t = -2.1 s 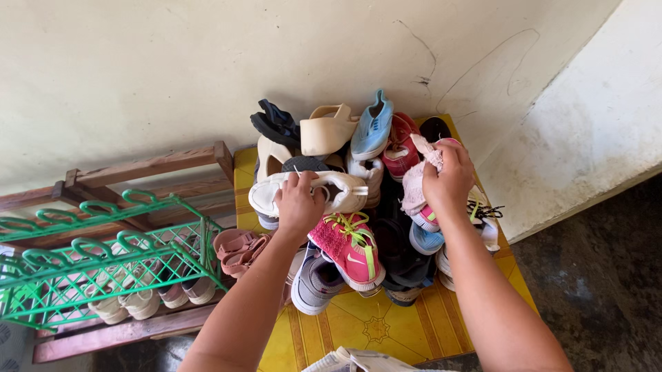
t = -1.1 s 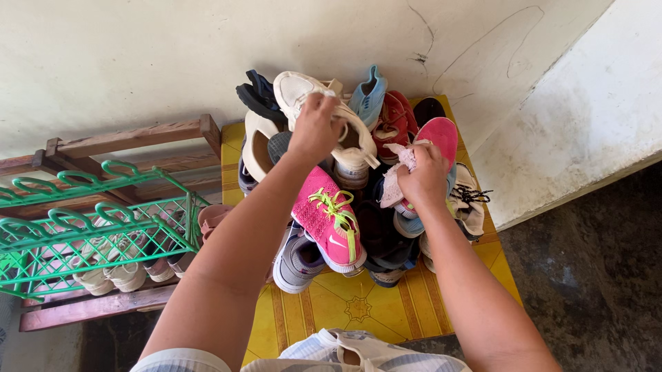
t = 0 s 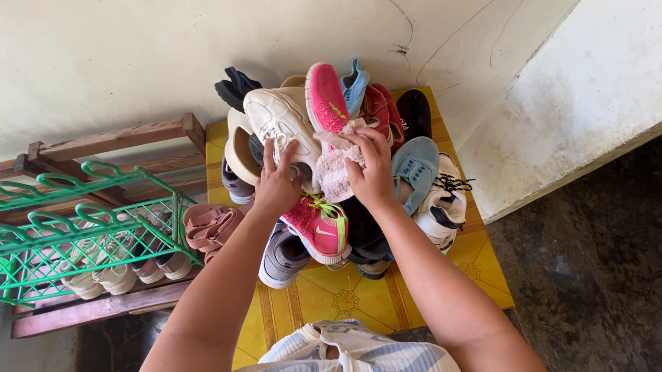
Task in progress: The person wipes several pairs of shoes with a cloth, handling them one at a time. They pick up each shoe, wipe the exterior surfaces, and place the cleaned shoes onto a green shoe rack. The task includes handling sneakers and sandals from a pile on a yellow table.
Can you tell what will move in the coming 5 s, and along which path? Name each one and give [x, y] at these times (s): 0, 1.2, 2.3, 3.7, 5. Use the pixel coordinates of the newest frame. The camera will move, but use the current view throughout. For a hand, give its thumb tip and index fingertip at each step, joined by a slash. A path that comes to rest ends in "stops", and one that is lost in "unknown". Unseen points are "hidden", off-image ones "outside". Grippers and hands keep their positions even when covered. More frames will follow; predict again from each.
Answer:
white lace-up sneaker: [283, 129] [287, 139] [287, 139] [281, 140] [275, 184]
pale pink cloth: [337, 165] [320, 190] [326, 209] [324, 195] [273, 166]
pink sneaker with neon laces: [329, 112] [337, 141] stops
pink sneaker with neon laces: [316, 223] [302, 232] [259, 233] [195, 235] [195, 235]
left hand: [299, 181]/[293, 142] [275, 234]/[265, 220] [300, 267]/[285, 231] [248, 130]/[220, 122] [257, 211]/[248, 185]
right hand: [347, 160]/[349, 138] [333, 197]/[328, 180] [325, 216]/[329, 190] [340, 191]/[329, 170] [262, 191]/[256, 171]

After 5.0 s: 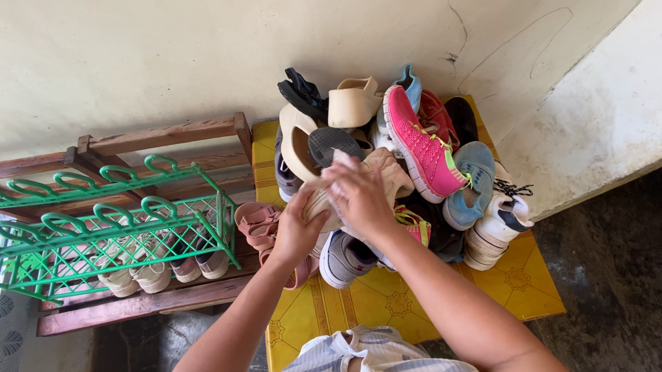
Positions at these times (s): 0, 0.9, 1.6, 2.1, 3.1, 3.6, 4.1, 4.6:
white lace-up sneaker: [357, 188] [343, 209] [364, 198] [360, 206] [356, 180] [367, 172] [333, 188] [288, 226]
pale pink cloth: [342, 170] [367, 191] [334, 181] [383, 171] [386, 155] [371, 155] [340, 139] [272, 189]
left hand: [327, 214]/[317, 188] [339, 223]/[328, 197] [343, 213]/[336, 198] [347, 222]/[336, 194] [336, 206]/[325, 180] [374, 189]/[341, 154] [347, 201]/[298, 169] [249, 179]/[261, 191]
right hand: [331, 194]/[325, 175] [356, 165]/[355, 156] [335, 198]/[334, 179] [388, 155]/[382, 141] [381, 123]/[389, 130] [367, 117]/[388, 128] [337, 129]/[351, 144] [271, 209]/[273, 174]

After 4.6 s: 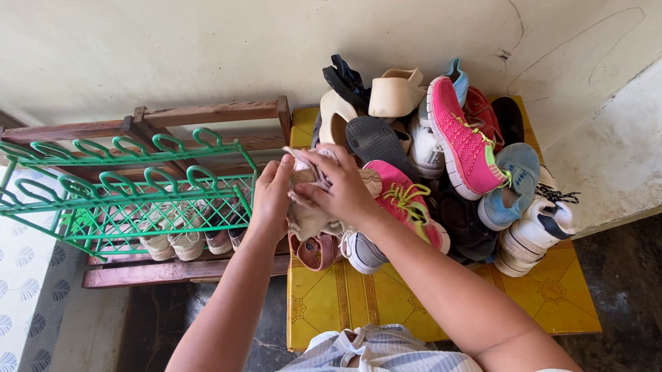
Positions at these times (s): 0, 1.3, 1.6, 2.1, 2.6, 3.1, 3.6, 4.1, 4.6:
white lace-up sneaker: [319, 205] [312, 207] [310, 214] [314, 210] [310, 213] [311, 211] [321, 205] [316, 211] [321, 185]
pale pink cloth: [306, 168] [367, 164] [314, 186] [365, 167] [328, 178] [334, 176] [370, 161] [338, 174] [383, 124]
left hand: [285, 156]/[295, 170] [296, 196]/[264, 188] [299, 197]/[272, 191] [296, 199]/[272, 196] [303, 196]/[275, 190] [304, 194]/[276, 187] [307, 194]/[280, 189] [308, 188]/[286, 185] [278, 183]/[274, 183]
right hand: [303, 187]/[309, 153] [362, 162]/[370, 162] [308, 187]/[320, 179] [365, 165]/[374, 162] [323, 174]/[335, 170] [324, 171]/[336, 170] [364, 159]/[375, 158] [333, 168]/[346, 165] [378, 121]/[385, 113]

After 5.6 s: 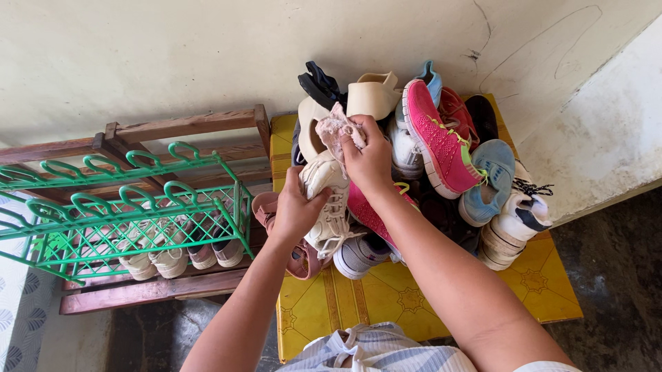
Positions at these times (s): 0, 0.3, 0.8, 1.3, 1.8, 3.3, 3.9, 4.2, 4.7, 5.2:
white lace-up sneaker: [327, 202] [324, 207] [322, 185] [381, 183] [357, 201] [349, 214] [338, 211] [325, 186] [353, 177] [340, 174]
pale pink cloth: [337, 130] [320, 148] [319, 127] [329, 178] [377, 152] [359, 154] [374, 166] [377, 160] [320, 166] [413, 142]
left hand: [331, 189]/[308, 168] [327, 189]/[304, 169] [321, 173]/[297, 151] [348, 211]/[335, 192] [336, 228]/[330, 209] [337, 214]/[327, 197] [291, 205]/[312, 194] [294, 199]/[271, 173] [300, 166]/[296, 155] [305, 167]/[286, 157]
right hand: [337, 131]/[345, 122] [313, 154]/[327, 135] [321, 136]/[329, 120] [327, 177]/[330, 160] [375, 164]/[382, 149] [355, 170]/[348, 162] [385, 173]/[377, 156] [375, 169]/[385, 163] [321, 188]/[321, 164] [415, 140]/[413, 140]

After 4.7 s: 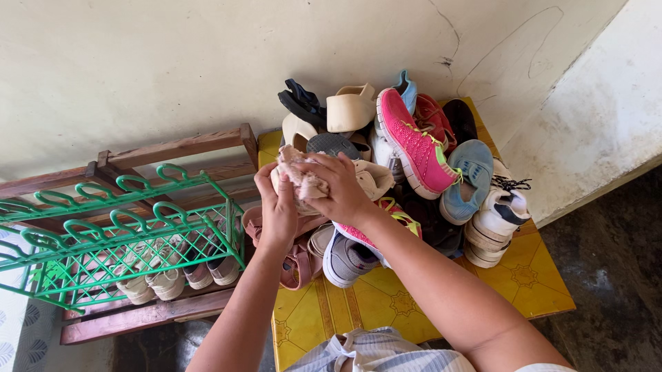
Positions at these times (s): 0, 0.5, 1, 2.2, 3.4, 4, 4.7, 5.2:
white lace-up sneaker: [336, 183] [324, 180] [315, 170] [311, 170] [282, 164] [308, 173] [303, 172] [328, 185]
pale pink cloth: [302, 174] [392, 145] [316, 170] [346, 165] [356, 153] [341, 202] [376, 150] [366, 153]
left hand: [283, 175]/[280, 166] [287, 176]/[271, 168] [291, 167]/[260, 168] [299, 171]/[259, 171] [266, 168]/[288, 156] [302, 170]/[294, 163] [303, 178]/[272, 159] [325, 204]/[308, 165]
right hand: [304, 195]/[303, 172] [394, 143]/[393, 144] [312, 186]/[316, 160] [338, 187]/[342, 164] [358, 153]/[345, 146] [343, 212]/[327, 155] [374, 149]/[370, 151] [377, 143]/[370, 162]

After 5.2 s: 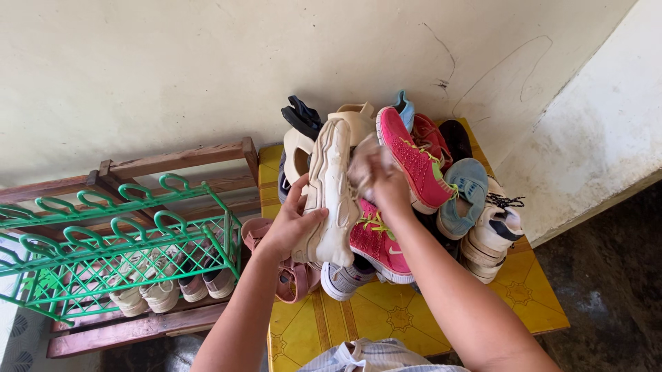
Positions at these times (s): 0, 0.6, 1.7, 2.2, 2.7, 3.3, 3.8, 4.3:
white lace-up sneaker: [329, 194] [336, 215] [324, 199] [335, 217] [322, 195] [289, 200] [309, 166] [326, 180]
pale pink cloth: [365, 165] [361, 158] [366, 173] [371, 153] [359, 188] [343, 198] [331, 184] [360, 178]
left hand: [326, 212]/[310, 175] [340, 227]/[334, 182] [329, 216]/[313, 177] [330, 238]/[330, 191] [314, 225]/[303, 180] [266, 207]/[286, 198] [319, 201]/[276, 177] [307, 211]/[298, 188]
right hand: [376, 156]/[369, 174] [353, 157]/[369, 136] [367, 170]/[369, 158] [358, 153]/[359, 146] [346, 158]/[335, 165] [336, 181]/[324, 186] [331, 169]/[335, 155] [369, 143]/[388, 128]

